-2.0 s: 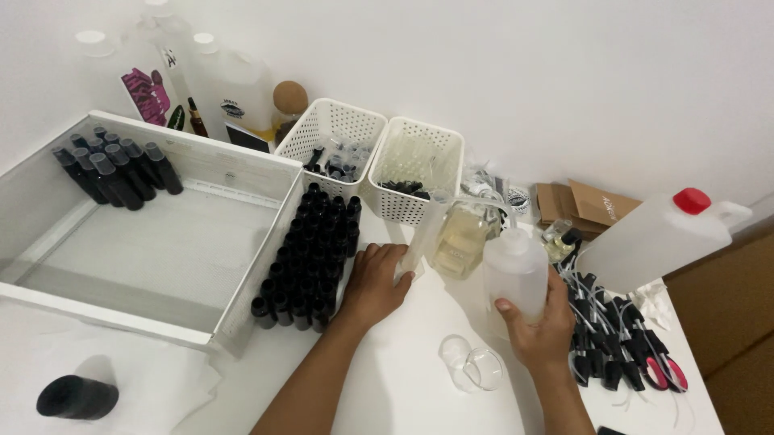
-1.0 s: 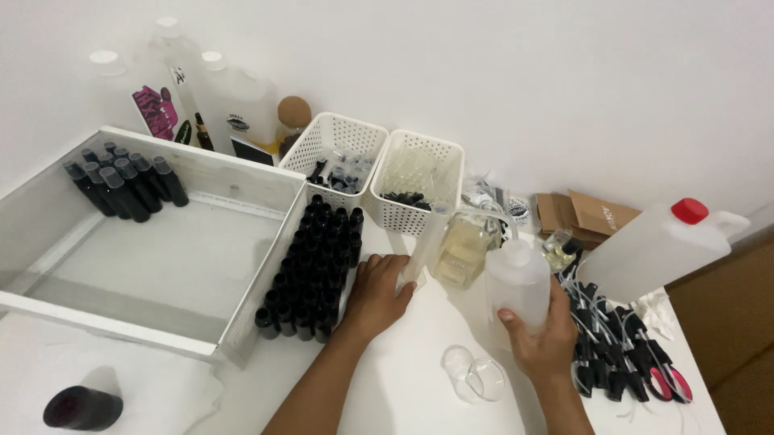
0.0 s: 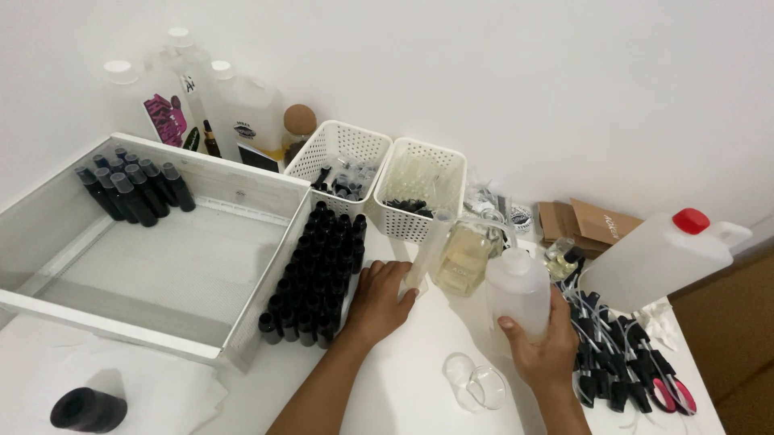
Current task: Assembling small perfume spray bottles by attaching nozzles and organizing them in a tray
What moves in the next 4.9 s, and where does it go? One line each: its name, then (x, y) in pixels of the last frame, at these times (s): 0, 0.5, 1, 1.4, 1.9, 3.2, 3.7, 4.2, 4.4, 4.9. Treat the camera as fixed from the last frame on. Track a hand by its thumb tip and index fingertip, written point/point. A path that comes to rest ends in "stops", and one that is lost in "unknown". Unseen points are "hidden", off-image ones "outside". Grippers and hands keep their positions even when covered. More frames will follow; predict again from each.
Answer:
translucent squeeze wash bottle: (518, 294) (515, 293) (512, 293) (521, 283) (484, 288) stops
clear plastic graduated cylinder: (427, 253) (427, 253) (427, 253) (427, 253) (427, 253) (427, 253) (432, 252) (497, 259) (497, 255) (487, 257)
small glass beaker: (480, 387) (480, 387) (480, 387) (480, 387) (480, 387) (430, 277) (398, 258) (400, 259) (413, 259) (412, 259)
left hand: (413, 292)/(411, 271) (414, 292)/(411, 270) (413, 293)/(410, 271) (402, 292)/(408, 256) (397, 271)/(406, 262) (434, 297)/(416, 257) (411, 274)/(382, 240) (419, 272)/(390, 242) (427, 276)/(402, 248) (425, 274)/(403, 243)
right hand: (505, 318)/(548, 286) (504, 319)/(545, 286) (501, 321)/(544, 285) (506, 305)/(541, 279) (512, 294)/(580, 266) (420, 298)/(444, 241) (428, 242)/(441, 234) (507, 230)/(498, 217) (499, 242)/(490, 227) (474, 250)/(466, 237)

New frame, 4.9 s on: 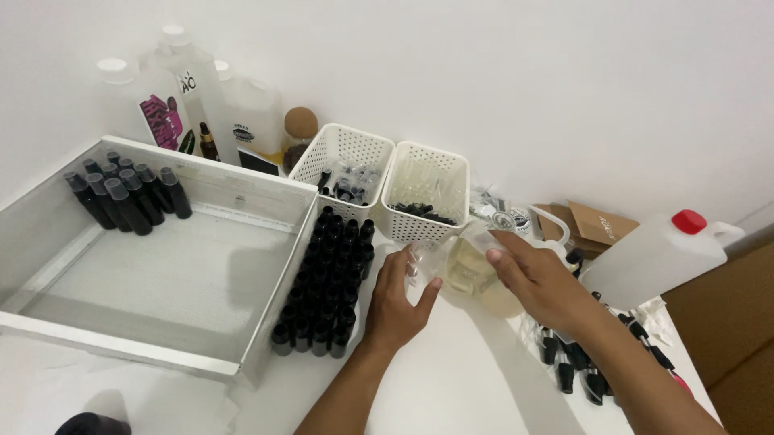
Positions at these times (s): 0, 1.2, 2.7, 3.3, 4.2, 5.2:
right hand: (492, 254)/(480, 240) (479, 246)/(471, 233) (483, 242)/(472, 229) (482, 239)/(474, 228) (471, 252)/(467, 240) (461, 268)/(477, 262)

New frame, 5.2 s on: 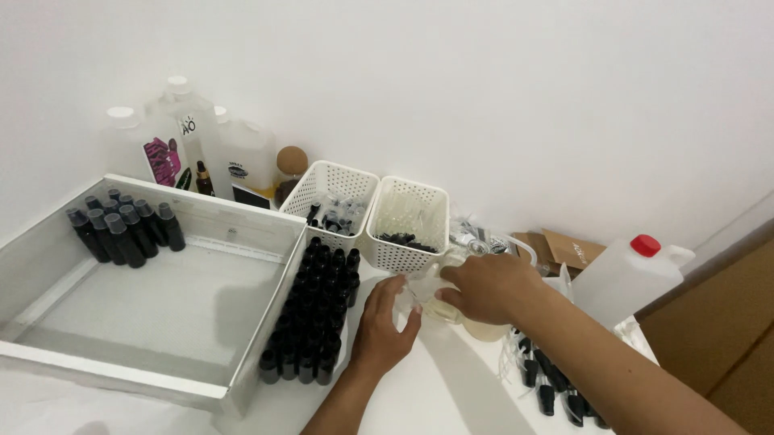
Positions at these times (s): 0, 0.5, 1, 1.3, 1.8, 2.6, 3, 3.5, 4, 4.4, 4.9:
clear plastic graduated cylinder: (466, 285) (458, 288) (447, 262) (436, 276) (425, 270) stops
small glass beaker: (410, 297) (406, 299) (391, 292) (395, 292) (402, 291) (468, 283) (468, 283) (467, 283) (457, 290) (461, 288) (462, 282)
small black perfume bottle: (324, 370) (324, 370) (324, 370) (324, 370) (324, 370) (324, 370) (324, 370) (330, 352) (366, 315) (389, 231) (381, 225)
left hand: (416, 308)/(407, 278) (416, 309)/(404, 278) (402, 309)/(383, 274) (404, 310)/(384, 275) (414, 309)/(395, 278) (434, 342)/(432, 306) (325, 362)/(332, 349) (327, 365)/(322, 368) (372, 311)/(369, 307) (405, 227)/(406, 215) (391, 225)/(390, 208)
right hand: (441, 293)/(456, 287) (442, 295)/(457, 288) (423, 260)/(437, 260) (427, 258)/(440, 241) (435, 261)/(443, 258) (456, 294)/(464, 272) (456, 291)/(464, 271) (455, 295)/(461, 272) (445, 306)/(455, 274) (448, 304)/(459, 275) (445, 299)/(457, 269)

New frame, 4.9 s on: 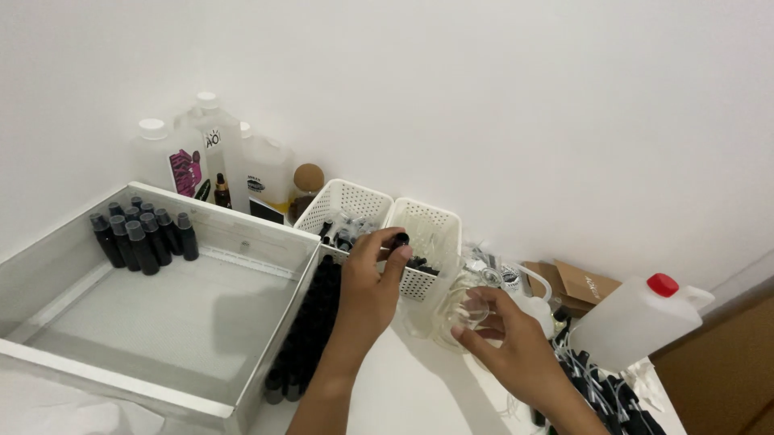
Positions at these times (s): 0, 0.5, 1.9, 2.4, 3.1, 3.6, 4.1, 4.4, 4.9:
small glass beaker: (473, 312) (481, 252) (433, 231) (431, 229) (430, 230) (428, 229) stops
right hand: (456, 328)/(468, 297) (475, 269)/(477, 227) (446, 243)/(437, 209) (446, 243)/(435, 208) (444, 241)/(430, 209) (442, 242)/(426, 207) (441, 241)/(424, 208) stops

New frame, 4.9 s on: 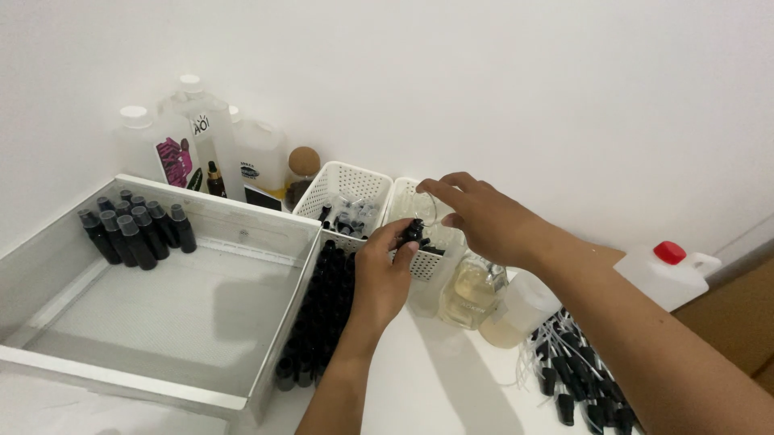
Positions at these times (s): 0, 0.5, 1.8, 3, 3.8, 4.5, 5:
small glass beaker: (429, 208) (424, 210) (468, 173) (520, 404) stops
black spray nozzle with dip tube: hidden hidden hidden (602, 389) (524, 273) (461, 221) (433, 226)
left hand: (412, 241)/(411, 219) (410, 241)/(410, 219) (407, 238)/(400, 217) (402, 245)/(393, 222) (418, 251)/(411, 224) (432, 247)/(431, 221) (428, 246)/(419, 218)
right hand: (450, 219)/(424, 185) (448, 220)/(418, 187) (502, 190)/(463, 152) (607, 393)/(599, 373) (537, 279)/(523, 258) (459, 228)/(451, 215) (420, 201)/(454, 236)

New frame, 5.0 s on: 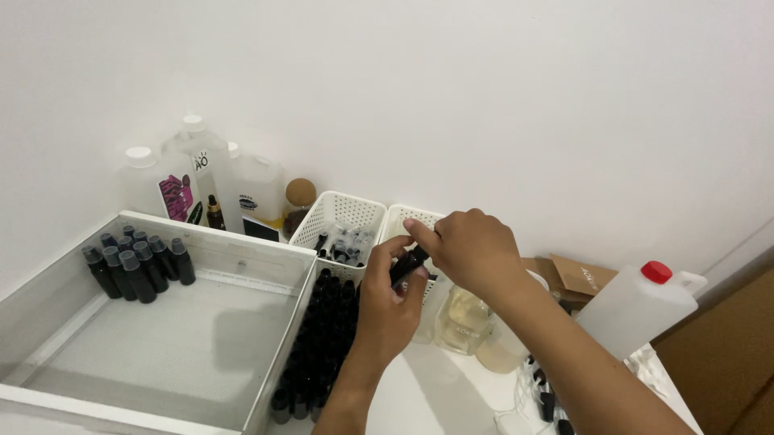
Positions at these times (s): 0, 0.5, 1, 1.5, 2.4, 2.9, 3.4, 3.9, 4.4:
small black perfume bottle: (403, 267) (397, 263) (392, 260) (400, 259) (409, 261) (474, 242) (499, 244) (495, 243) (471, 249)
black spray nozzle with dip tube: (423, 250) (421, 236) (409, 232) (407, 230) (416, 230) (467, 199) (491, 199) (485, 199) (458, 211)
left hand: (418, 269)/(409, 242) (411, 256)/(408, 237) (405, 254)/(402, 237) (406, 257)/(419, 253) (421, 259)/(416, 238) (390, 218)/(380, 240) (349, 252)/(340, 240) (336, 241)/(338, 238) (426, 201)/(425, 187)
right hand: (409, 226)/(444, 259) (410, 237)/(426, 238) (400, 227)/(418, 236) (401, 239)/(410, 241) (413, 243)/(399, 230) (481, 261)/(489, 250) (512, 263)/(508, 254) (510, 263)/(505, 253) (484, 267)/(480, 251)

